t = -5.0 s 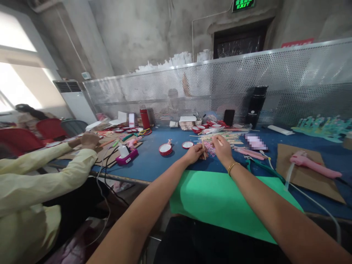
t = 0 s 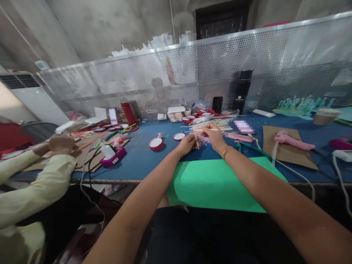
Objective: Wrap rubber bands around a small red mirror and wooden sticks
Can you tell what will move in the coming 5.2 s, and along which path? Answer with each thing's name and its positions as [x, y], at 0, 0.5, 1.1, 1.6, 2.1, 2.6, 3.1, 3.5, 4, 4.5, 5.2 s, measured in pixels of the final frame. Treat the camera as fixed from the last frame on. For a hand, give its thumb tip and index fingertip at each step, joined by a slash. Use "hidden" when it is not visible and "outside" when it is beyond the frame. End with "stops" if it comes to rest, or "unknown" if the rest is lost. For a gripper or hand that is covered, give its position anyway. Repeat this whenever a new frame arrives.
cream pencil-like stick tool: [207, 131] [211, 130] [214, 128] [213, 129] [211, 129] [211, 126] [211, 127] [214, 126] [214, 127] [211, 127] [210, 127]
right hand: [202, 128]/[205, 130] [203, 128]/[205, 131] [205, 127]/[207, 129] [204, 127]/[207, 130] [204, 127]/[206, 129] [206, 121]/[207, 124] [202, 129]/[206, 123] [203, 126]/[208, 124] [206, 124]/[205, 126] [203, 128]/[205, 129] [204, 127]/[206, 129]

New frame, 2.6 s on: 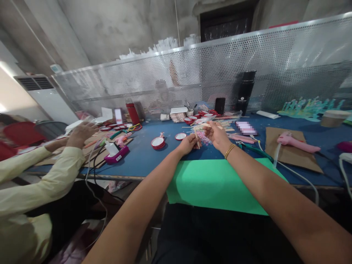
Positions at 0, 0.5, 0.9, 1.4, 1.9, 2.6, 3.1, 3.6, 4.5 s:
right hand: [208, 121]/[209, 124] [203, 129]/[207, 123] [204, 126]/[210, 124] [208, 124]/[207, 125] [205, 127]/[207, 129] stops

